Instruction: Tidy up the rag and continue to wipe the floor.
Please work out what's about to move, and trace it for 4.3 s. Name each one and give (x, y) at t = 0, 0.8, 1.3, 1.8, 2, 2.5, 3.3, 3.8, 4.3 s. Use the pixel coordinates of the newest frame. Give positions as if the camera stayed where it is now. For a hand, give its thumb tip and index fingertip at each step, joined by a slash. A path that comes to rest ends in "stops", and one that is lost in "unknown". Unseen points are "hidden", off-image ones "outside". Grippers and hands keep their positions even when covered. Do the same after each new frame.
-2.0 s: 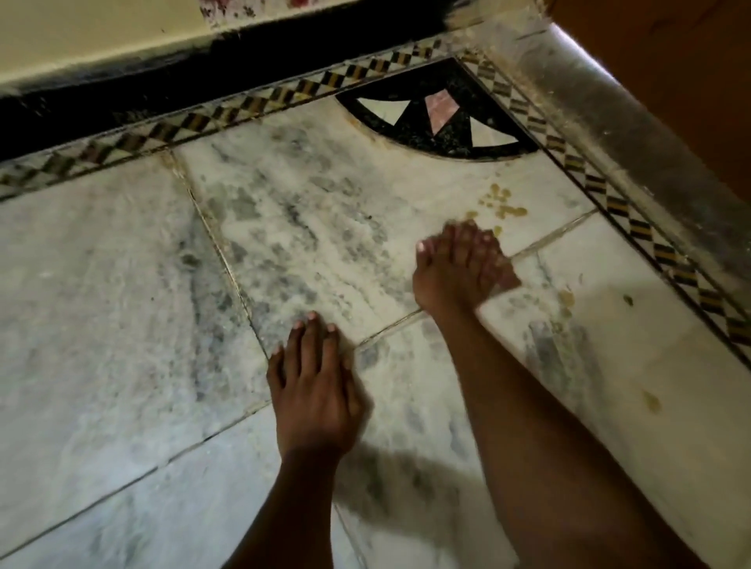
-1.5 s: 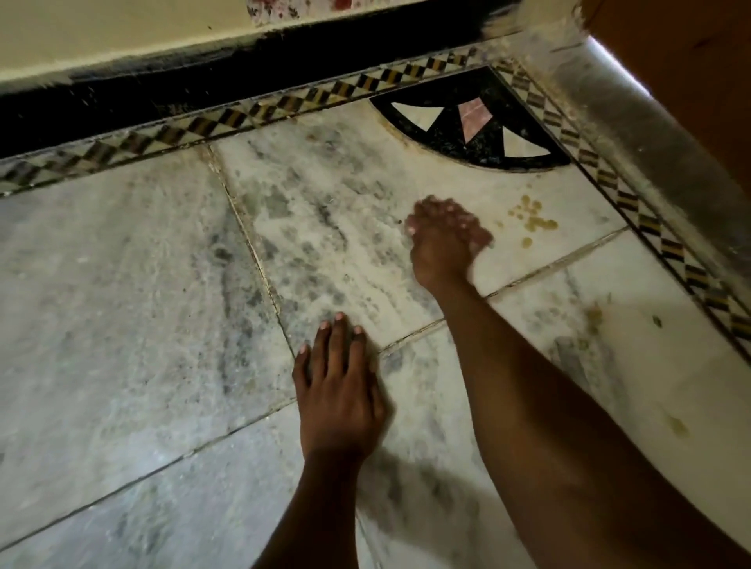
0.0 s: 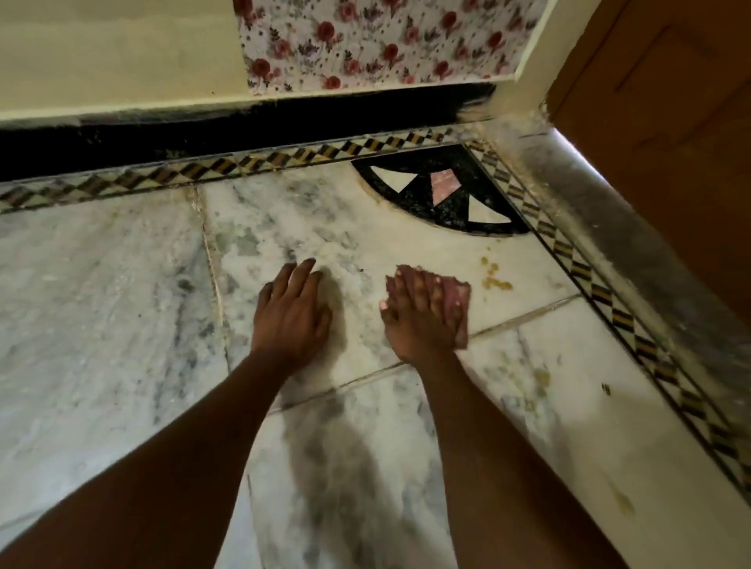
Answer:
pink rag: (437, 303) (474, 241) (474, 225) (489, 250) (465, 299) (533, 331) (547, 388) (575, 396) (587, 428)
left hand: (328, 309)/(317, 278) (329, 298)/(321, 267) (328, 300)/(321, 268) (329, 297)/(322, 266) (329, 297)/(322, 268) (331, 296)/(323, 268) (331, 301)/(327, 273) (412, 409)/(408, 360) (420, 419)/(416, 372)
right hand: (386, 300)/(396, 269) (436, 223)/(448, 210) (437, 204)/(455, 191) (454, 239)/(462, 213) (444, 308)/(439, 280) (504, 334)/(514, 305) (515, 391)/(521, 358) (536, 379)/(552, 349) (547, 419)/(555, 379)

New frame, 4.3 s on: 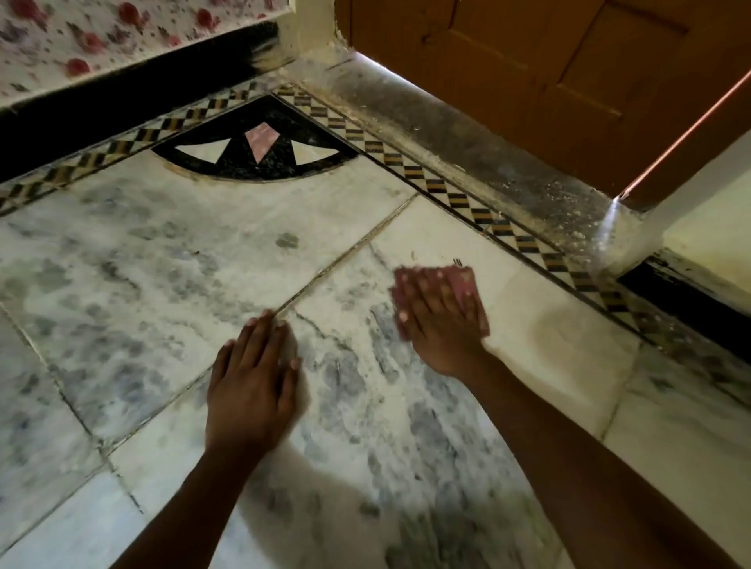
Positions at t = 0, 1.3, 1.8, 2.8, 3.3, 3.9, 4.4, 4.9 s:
pink rag: (444, 299) (506, 368) (559, 413) (593, 441) (444, 562) outside outside outside
left hand: (292, 360)/(279, 322) (292, 365)/(282, 329) (296, 372)/(298, 342) (391, 530)/(373, 460) outside/(346, 527) outside outside outside
right hand: (409, 307)/(409, 272) (477, 385)/(468, 344) (532, 432)/(524, 390) (578, 451)/(562, 404) outside/(411, 565) outside outside outside

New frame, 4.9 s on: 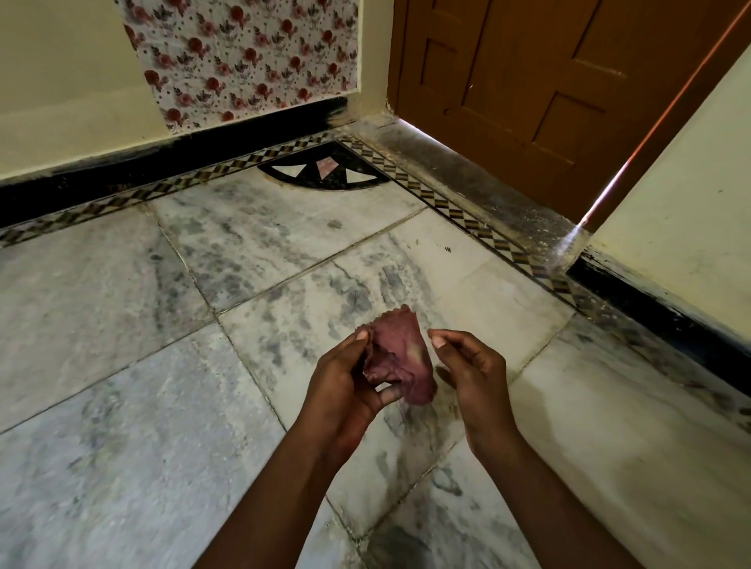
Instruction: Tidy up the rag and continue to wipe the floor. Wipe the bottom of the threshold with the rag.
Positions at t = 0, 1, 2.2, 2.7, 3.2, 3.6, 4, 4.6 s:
pink rag: (399, 355) (423, 364) (402, 393) (402, 391) (402, 388) (405, 370) (375, 364) outside
left hand: (372, 333)/(393, 337) (400, 370)/(413, 355) (361, 382)/(340, 361) (379, 380)/(375, 357) (371, 375)/(378, 350) (376, 338)/(363, 346) (355, 355)/(345, 332) (396, 4)/outside
right hand: (436, 340)/(428, 335) (437, 341)/(434, 328) (405, 357)/(404, 324) (414, 376)/(416, 348) (415, 380)/(416, 364) (418, 336)/(427, 351) (383, 358)/(391, 323) outside

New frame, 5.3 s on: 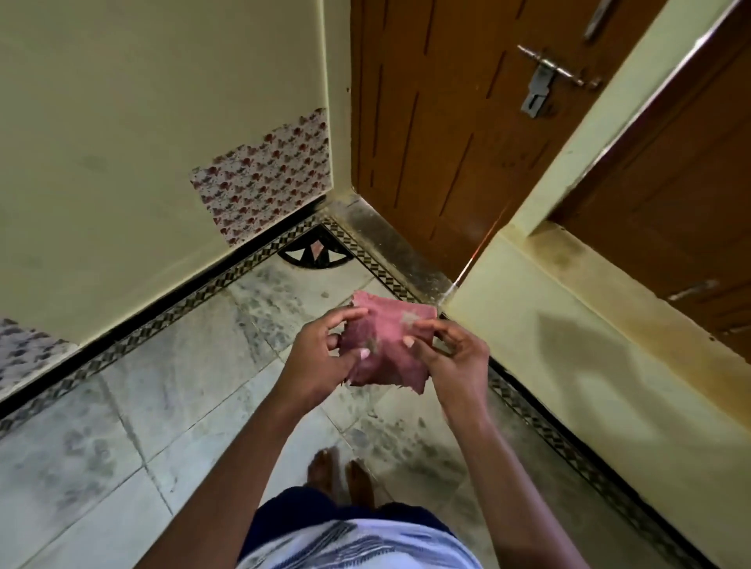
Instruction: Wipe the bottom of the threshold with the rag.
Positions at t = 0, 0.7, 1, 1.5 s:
pink rag: (388, 341) (547, 256) (603, 241) (575, 242)
left hand: (366, 354)/(371, 311) (520, 259)/(547, 221) (580, 240)/(599, 210) (562, 237)/(568, 226)
right hand: (404, 342)/(411, 326) (561, 273)/(582, 247) (612, 258)/(625, 239) (579, 262)/(584, 247)

